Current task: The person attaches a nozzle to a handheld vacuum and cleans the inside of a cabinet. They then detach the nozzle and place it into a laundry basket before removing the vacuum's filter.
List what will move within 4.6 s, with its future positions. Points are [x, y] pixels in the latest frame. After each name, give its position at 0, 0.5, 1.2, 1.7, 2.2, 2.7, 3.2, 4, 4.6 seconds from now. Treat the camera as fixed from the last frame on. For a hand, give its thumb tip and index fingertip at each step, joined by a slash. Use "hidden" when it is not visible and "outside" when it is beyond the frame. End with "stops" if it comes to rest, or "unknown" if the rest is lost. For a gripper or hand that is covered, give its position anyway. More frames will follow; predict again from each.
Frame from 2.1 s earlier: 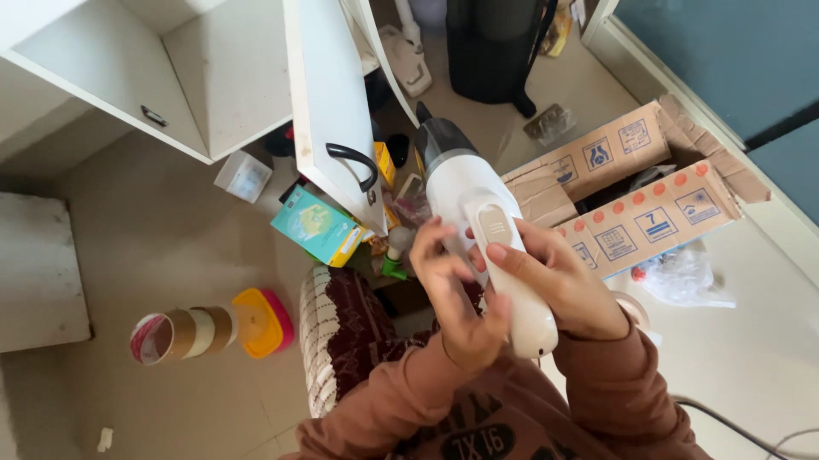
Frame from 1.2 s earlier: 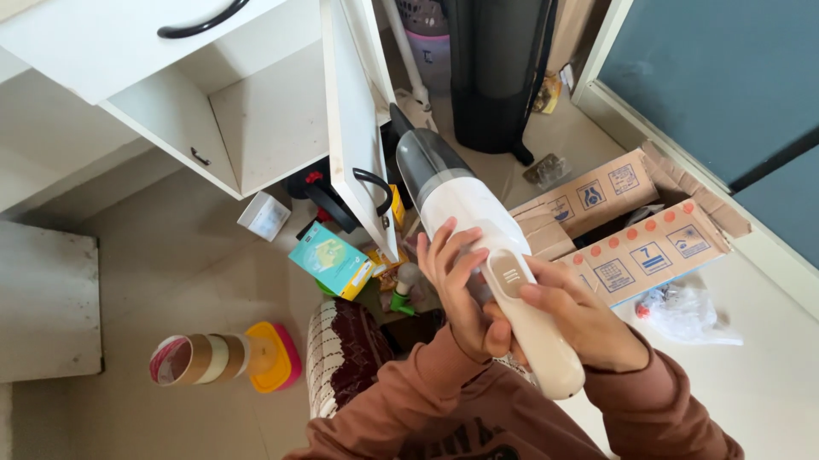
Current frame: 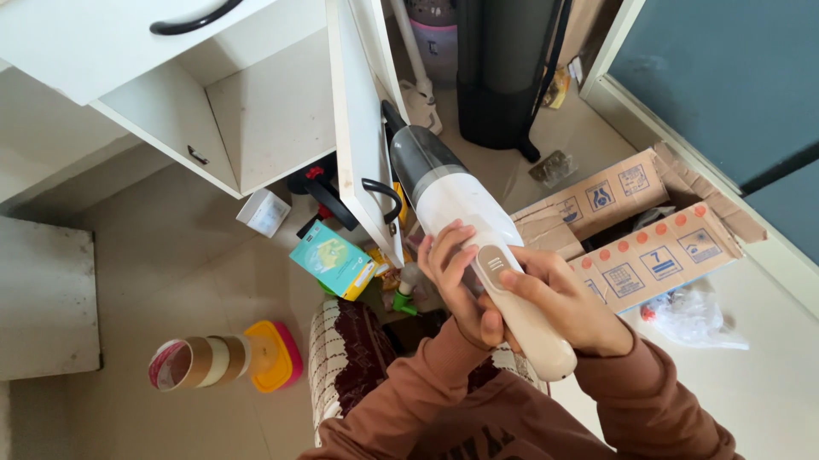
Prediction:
white handheld vacuum with black nozzle: [468, 230] [464, 221] [451, 199] [447, 191] [476, 225] [477, 231] [447, 216] [455, 197] [463, 178]
left hand: [487, 310]/[473, 247] [474, 303]/[459, 243] [447, 278]/[427, 221] [448, 268]/[422, 213] [504, 326]/[478, 261] [503, 333]/[476, 267] [447, 324]/[421, 260] [468, 267]/[450, 220] [484, 241]/[458, 197]
right hand: [502, 273]/[481, 281] [486, 271]/[465, 271] [460, 240]/[453, 253] [457, 229]/[446, 238] [523, 279]/[497, 274] [521, 289]/[497, 283] [449, 291]/[436, 281] [483, 256]/[471, 239] [491, 225]/[473, 207]

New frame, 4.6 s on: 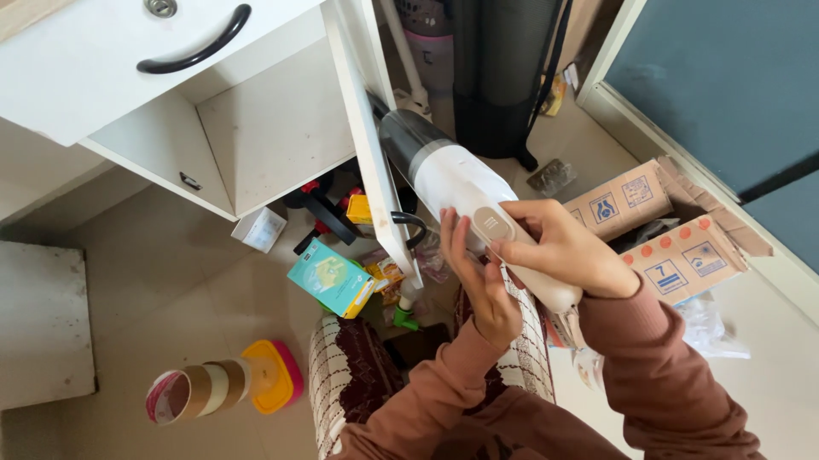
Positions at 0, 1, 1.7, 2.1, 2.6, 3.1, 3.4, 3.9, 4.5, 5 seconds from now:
white handheld vacuum with black nozzle: [466, 199] [497, 245] [496, 236] [490, 223] [511, 241] [519, 253] [508, 258] [482, 253] [457, 238] [450, 236]
left hand: [488, 265]/[460, 219] [540, 331]/[504, 279] [521, 286]/[492, 240] [485, 270]/[447, 230] [508, 293]/[463, 244] [513, 301]/[475, 253] [503, 299]/[462, 252] [476, 291]/[442, 250] [456, 289]/[424, 252] [421, 277]/[389, 240]
right hand: [495, 249]/[476, 228] [553, 328]/[528, 291] [550, 303]/[520, 272] [540, 280]/[515, 250] [576, 305]/[544, 278] [588, 330]/[555, 298] [563, 347]/[532, 300] [525, 353]/[500, 309] [482, 327]/[466, 285] [477, 319]/[463, 291]

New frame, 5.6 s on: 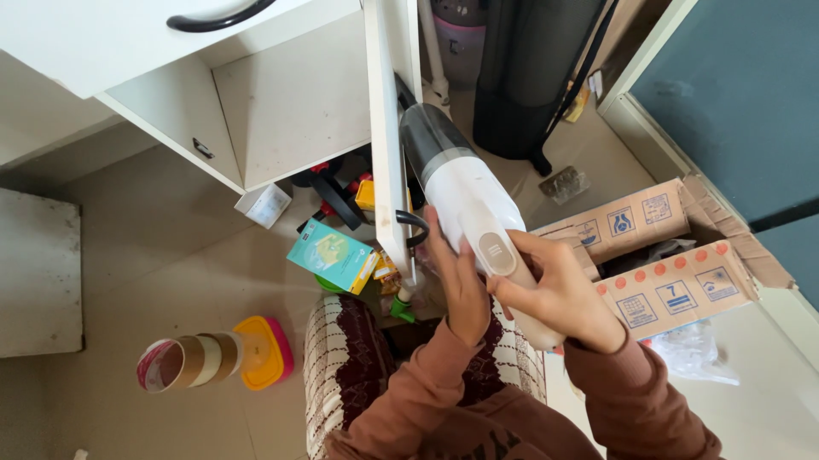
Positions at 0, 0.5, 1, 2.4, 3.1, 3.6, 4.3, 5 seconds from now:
white handheld vacuum with black nozzle: [471, 210] [476, 222] [505, 264] [500, 305] [485, 334] [443, 341] [451, 348] [443, 305]
white cabinet door with black handle: [388, 141] [388, 141] [388, 141] [388, 141] [408, 161] [406, 173] [474, 157] [474, 157]
left hand: [464, 244]/[434, 209] [464, 256]/[435, 220] [497, 292]/[455, 248] [482, 311]/[458, 272] [459, 315]/[446, 287] [397, 287]/[399, 255] [421, 269]/[427, 247] [398, 256]/[396, 227]
right hand: [491, 284]/[480, 251] [504, 302]/[493, 270] [548, 355]/[527, 308] [532, 311]/[510, 347] [490, 330]/[482, 366] [441, 325]/[429, 330] [446, 355]/[437, 351] [444, 426]/[433, 396]

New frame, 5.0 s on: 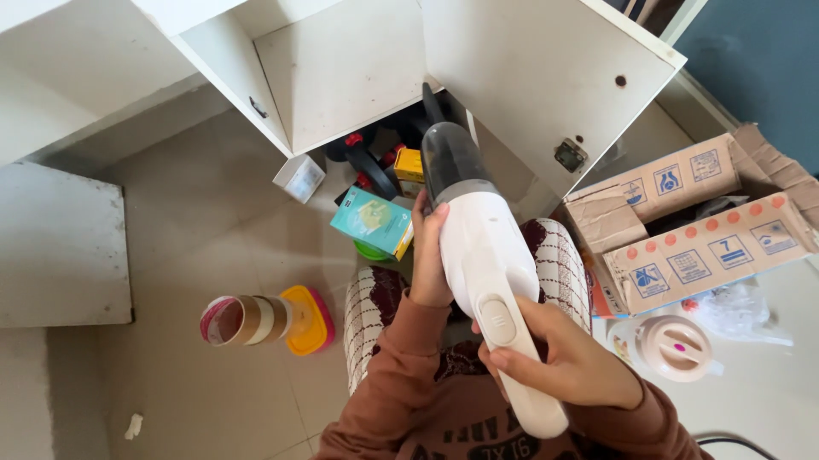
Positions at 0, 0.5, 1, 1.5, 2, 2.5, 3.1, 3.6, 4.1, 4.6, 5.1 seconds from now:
white handheld vacuum with black nozzle: [485, 252] [487, 234] [487, 230] [480, 231] [467, 236] [477, 236] [467, 231] [406, 247] [396, 242] [397, 236] [394, 224]
left hand: [439, 207]/[432, 185] [446, 188]/[434, 172] [446, 182]/[431, 172] [439, 178]/[442, 156] [429, 187]/[475, 181] [440, 190]/[472, 170] [423, 191]/[420, 168] [356, 217]/[350, 193] [344, 214]/[340, 197] [349, 207]/[336, 195] [349, 197]/[338, 190]
right hand: [494, 356]/[481, 333] [494, 319]/[477, 299] [566, 191]/[576, 161] [517, 307]/[502, 287] [453, 310]/[441, 309] [475, 305]/[468, 319] [480, 296]/[467, 304] [443, 300]/[432, 317] [433, 284]/[423, 304] [436, 275]/[428, 299] [417, 261]/[413, 288]

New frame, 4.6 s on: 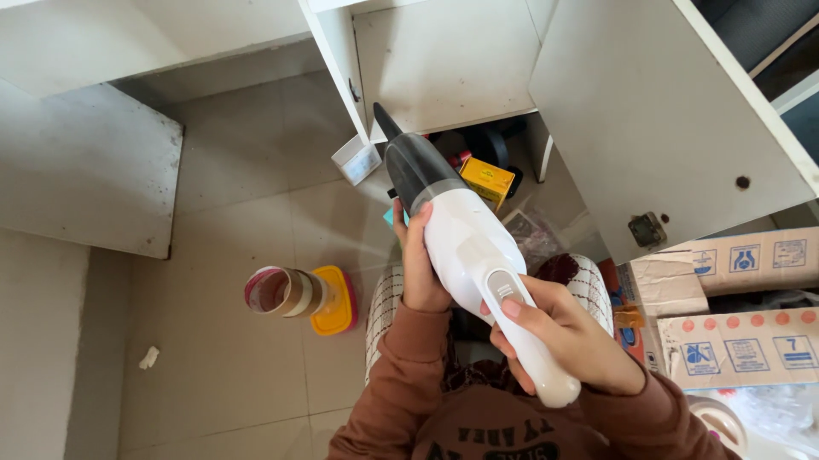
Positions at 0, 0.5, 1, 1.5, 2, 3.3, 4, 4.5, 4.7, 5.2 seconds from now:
white handheld vacuum with black nozzle: [467, 245] [466, 232] [436, 185] [414, 155] [405, 134] [418, 119] [438, 113] [463, 112] [478, 109] [509, 105]
left hand: [424, 204]/[406, 187] [424, 194]/[408, 182] [397, 163]/[426, 144] [414, 204]/[412, 185] [451, 210]/[409, 172] [489, 175]/[423, 151] [503, 173]/[444, 145] [523, 174]/[466, 140] [535, 175]/[481, 137] [551, 179]/[504, 137]
right hand: [508, 299]/[488, 319] [493, 280]/[477, 303] [450, 225]/[446, 238] [428, 187]/[425, 203] [415, 153]/[412, 173] [423, 151]/[429, 165] [443, 142]/[448, 155] [468, 139]/[467, 151] [481, 135]/[480, 151] [504, 132]/[500, 143]

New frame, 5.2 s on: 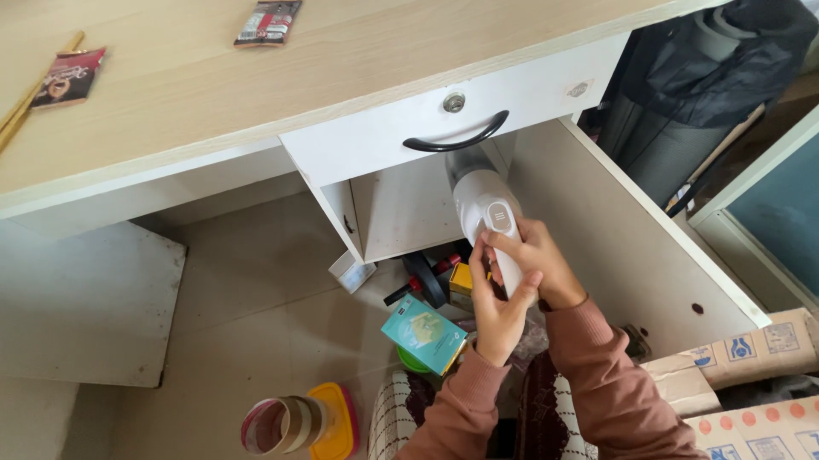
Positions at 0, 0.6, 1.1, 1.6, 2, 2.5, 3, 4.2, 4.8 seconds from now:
white handheld vacuum with black nozzle: [488, 208] [484, 207] [474, 217] [469, 220] [490, 207] [466, 214] [429, 227] [429, 359] [432, 347]
left hand: [535, 276]/[487, 235] [503, 273]/[470, 232] [489, 285]/[455, 246] [525, 297]/[474, 248] [546, 272]/[496, 225] [531, 275]/[476, 235] [509, 282]/[446, 245] [506, 443]/[435, 382] [506, 434]/[447, 379]
right hand: [486, 233]/[484, 240] [471, 229]/[470, 235] [454, 243]/[456, 248] [473, 247]/[469, 244] [497, 223]/[491, 231] [476, 235]/[476, 245] [447, 248]/[443, 251] [445, 395]/[442, 425] [456, 362]/[440, 397]

